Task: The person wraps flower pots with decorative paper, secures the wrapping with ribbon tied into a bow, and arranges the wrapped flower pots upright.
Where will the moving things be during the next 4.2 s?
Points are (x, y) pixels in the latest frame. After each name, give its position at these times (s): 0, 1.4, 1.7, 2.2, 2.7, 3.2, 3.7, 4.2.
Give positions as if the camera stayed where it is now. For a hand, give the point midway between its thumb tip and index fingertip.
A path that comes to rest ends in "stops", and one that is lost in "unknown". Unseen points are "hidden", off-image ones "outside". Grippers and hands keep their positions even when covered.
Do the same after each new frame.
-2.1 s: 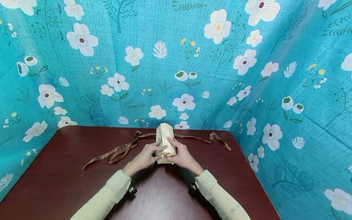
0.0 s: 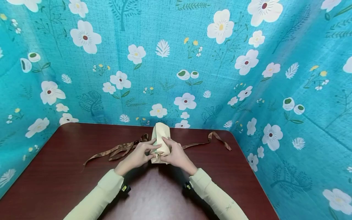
brown satin ribbon: (141, 140) (141, 140) (141, 140) (141, 140) (140, 143) (139, 144) (140, 145) (163, 134)
left hand: (162, 151) (160, 153) (157, 152) (123, 147) (95, 155) (82, 106) (143, 90) (192, 111)

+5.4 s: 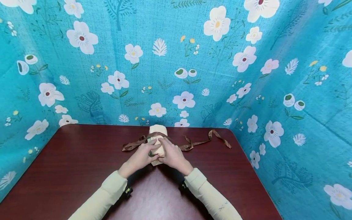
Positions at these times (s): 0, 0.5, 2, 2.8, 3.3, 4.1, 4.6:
right hand: (160, 148) (171, 140) (202, 115) (203, 125) (206, 149) (195, 129) (183, 116)

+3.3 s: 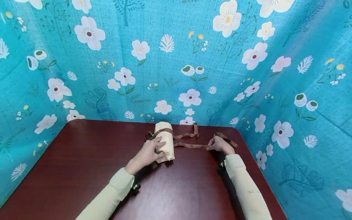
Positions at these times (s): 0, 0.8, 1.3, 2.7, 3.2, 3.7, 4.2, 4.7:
flower pot wrapped in cream paper: (165, 142) (165, 142) (165, 141) (165, 142) (167, 150) (166, 148) (165, 142) (165, 142)
brown satin ribbon: (165, 130) (165, 130) (164, 130) (166, 126) (112, 127) (132, 155) (132, 155) (164, 132)
right hand: (211, 148) (201, 128) (190, 115) (142, 80) (105, 108) (121, 120) (160, 126) (171, 133)

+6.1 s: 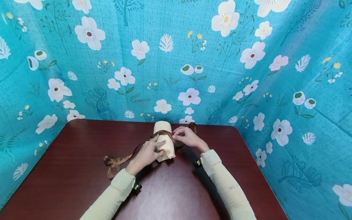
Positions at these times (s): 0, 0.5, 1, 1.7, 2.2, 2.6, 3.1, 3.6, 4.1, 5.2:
right hand: (176, 137) (174, 135) (175, 135) (176, 137) (179, 138) (181, 136) (190, 135) (206, 137) (222, 141) (173, 136)

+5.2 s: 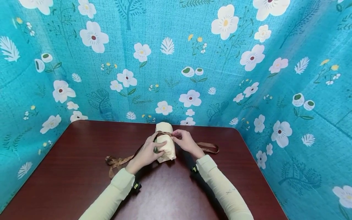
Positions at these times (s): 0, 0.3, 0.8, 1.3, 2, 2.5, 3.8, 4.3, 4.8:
left hand: (168, 147) (168, 147) (154, 139) (150, 142) (144, 143) (145, 144) (153, 130) (158, 121) (164, 122)
right hand: (174, 136) (174, 137) (174, 137) (180, 141) (186, 144) (186, 146) (183, 146) (183, 144) (180, 131)

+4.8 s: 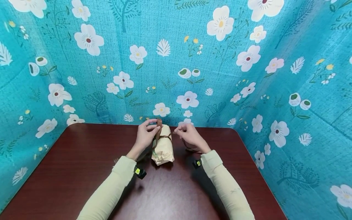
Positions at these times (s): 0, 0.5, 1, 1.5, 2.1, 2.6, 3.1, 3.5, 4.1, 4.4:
right hand: (177, 133) (161, 119) (164, 130) (167, 138) (166, 141) (166, 139) (164, 142) (160, 135) (163, 129) (166, 129)

